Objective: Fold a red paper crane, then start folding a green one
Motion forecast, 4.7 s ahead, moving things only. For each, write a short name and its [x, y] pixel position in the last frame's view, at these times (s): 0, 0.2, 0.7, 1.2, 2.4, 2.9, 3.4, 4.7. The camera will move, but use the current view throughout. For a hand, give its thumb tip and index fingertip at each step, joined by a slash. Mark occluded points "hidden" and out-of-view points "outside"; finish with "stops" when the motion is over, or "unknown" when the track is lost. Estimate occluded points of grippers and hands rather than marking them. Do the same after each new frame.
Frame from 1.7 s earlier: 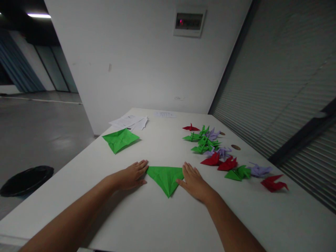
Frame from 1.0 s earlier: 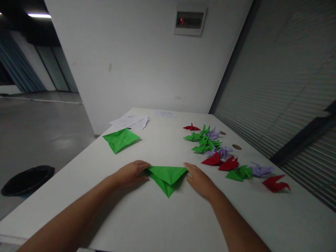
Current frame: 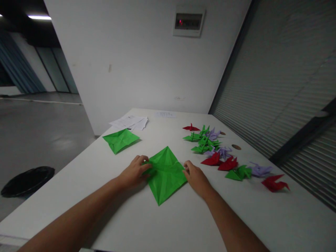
green origami paper sheet: [165, 174] [165, 173] [164, 175] [163, 177] [164, 180] [166, 178] [165, 167] [165, 177]
left hand: [147, 174]/[152, 168] [150, 180]/[157, 171] [150, 182]/[157, 173] [147, 177]/[154, 169] [143, 179]/[154, 176] [145, 173]/[152, 173] [146, 164]/[147, 167] [149, 177]/[157, 175]
right hand: [185, 171]/[182, 168] [185, 171]/[181, 166] [171, 189]/[167, 171] [171, 187]/[168, 175] [186, 179]/[174, 173] [183, 182]/[174, 171] [179, 176]/[177, 176] [179, 178]/[173, 172]

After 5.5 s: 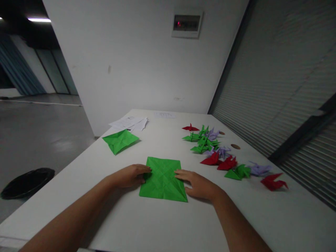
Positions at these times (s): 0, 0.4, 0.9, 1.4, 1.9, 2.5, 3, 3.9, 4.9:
green origami paper sheet: [164, 178] [163, 178] [165, 175] [164, 169] [165, 171] stops
left hand: [143, 182]/[154, 173] [140, 202]/[153, 178] [143, 178]/[150, 177] [145, 173]/[147, 172] [145, 172]/[147, 158] [146, 173]/[151, 175] [146, 177]/[156, 173] [145, 177]/[155, 173] [148, 179]/[152, 165]
right hand: [187, 188]/[174, 176] [182, 193]/[174, 176] [185, 206]/[174, 177] [178, 183]/[175, 174] [178, 175]/[179, 165] [179, 177]/[178, 168] [166, 186]/[164, 170] [167, 185]/[172, 168] [177, 179]/[176, 162]

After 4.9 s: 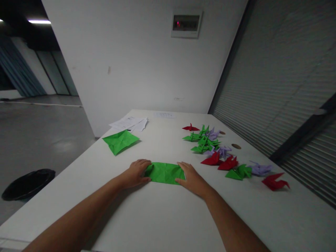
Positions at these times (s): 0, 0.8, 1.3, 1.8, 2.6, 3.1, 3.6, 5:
green origami paper sheet: [165, 173] [165, 167] [164, 175] [163, 179] [160, 181] [160, 179] [161, 178] [162, 177]
left hand: [148, 180]/[152, 165] [147, 169]/[151, 165] [147, 196]/[154, 182] [150, 180]/[156, 177] [154, 188]/[159, 175] [153, 191]/[159, 172] [147, 183]/[153, 169] [137, 206]/[153, 174]
right hand: [177, 179]/[176, 162] [180, 172]/[177, 169] [180, 192]/[175, 184] [176, 196]/[171, 190] [163, 196]/[160, 176] [161, 194]/[163, 171] [169, 189]/[171, 169] [182, 197]/[170, 176]

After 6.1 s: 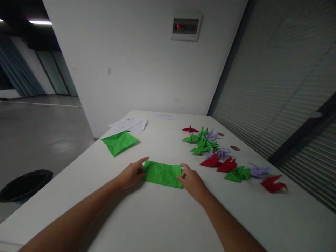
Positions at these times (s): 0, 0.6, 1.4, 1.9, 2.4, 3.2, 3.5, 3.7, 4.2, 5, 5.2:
left hand: [144, 175]/[148, 160] [145, 178]/[153, 176] [145, 180]/[155, 175] [142, 178]/[152, 173] [148, 179]/[151, 175] [146, 182]/[151, 168] [146, 182]/[152, 169] [147, 182]/[152, 168] [146, 182]/[151, 168] [141, 165]/[148, 162] [145, 173]/[152, 173]
right hand: [179, 177]/[178, 166] [179, 172]/[178, 167] [163, 189]/[166, 170] [169, 184]/[175, 168] [171, 183]/[176, 168] [173, 179]/[177, 166] [175, 179]/[179, 164] [176, 181]/[177, 164] [175, 181]/[172, 166] [182, 176]/[176, 178] [184, 179]/[175, 181]

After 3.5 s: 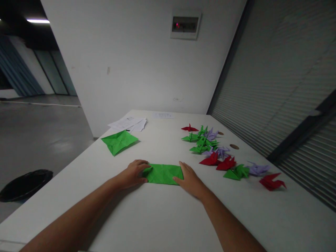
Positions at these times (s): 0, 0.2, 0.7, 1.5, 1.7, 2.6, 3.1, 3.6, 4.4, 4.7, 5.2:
left hand: [146, 181]/[151, 167] [146, 181]/[151, 167] [146, 181]/[151, 167] [140, 164]/[148, 161] [144, 172]/[152, 172] [155, 198]/[163, 184] [153, 187]/[158, 174] [151, 186]/[155, 171] [147, 174]/[151, 165] [148, 172]/[149, 158] [150, 164]/[145, 146]
right hand: [175, 177]/[179, 163] [175, 179]/[176, 163] [174, 180]/[172, 164] [181, 175]/[175, 176] [183, 177]/[175, 179] [162, 189]/[161, 171] [162, 192]/[161, 173] [168, 189]/[168, 170] [175, 177]/[177, 163] [175, 172]/[177, 159] [174, 166]/[176, 162]

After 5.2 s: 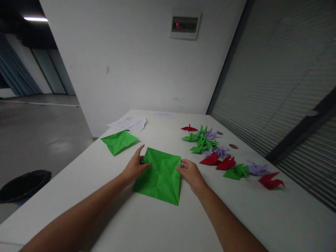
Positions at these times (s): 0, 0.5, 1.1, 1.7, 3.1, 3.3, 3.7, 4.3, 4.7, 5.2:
green origami paper sheet: [160, 174] [161, 169] [160, 183] [160, 184] [161, 180] [164, 171] [166, 166] [162, 166] [163, 172] [163, 174]
left hand: [150, 164]/[145, 146] [141, 171]/[150, 162] [150, 180]/[155, 174] [150, 184]/[158, 178] [148, 174]/[149, 161] [146, 167]/[141, 153] [150, 169]/[145, 156] [151, 168]/[149, 159] [149, 174]/[151, 165] [151, 175]/[152, 168]
right hand: [175, 166]/[176, 162] [181, 164]/[181, 162] [177, 170]/[173, 170] [175, 180]/[174, 172] [177, 178]/[176, 176] [179, 173]/[177, 170] [179, 170]/[177, 167] [178, 171]/[176, 164] [175, 175]/[174, 165] [172, 176]/[171, 169]

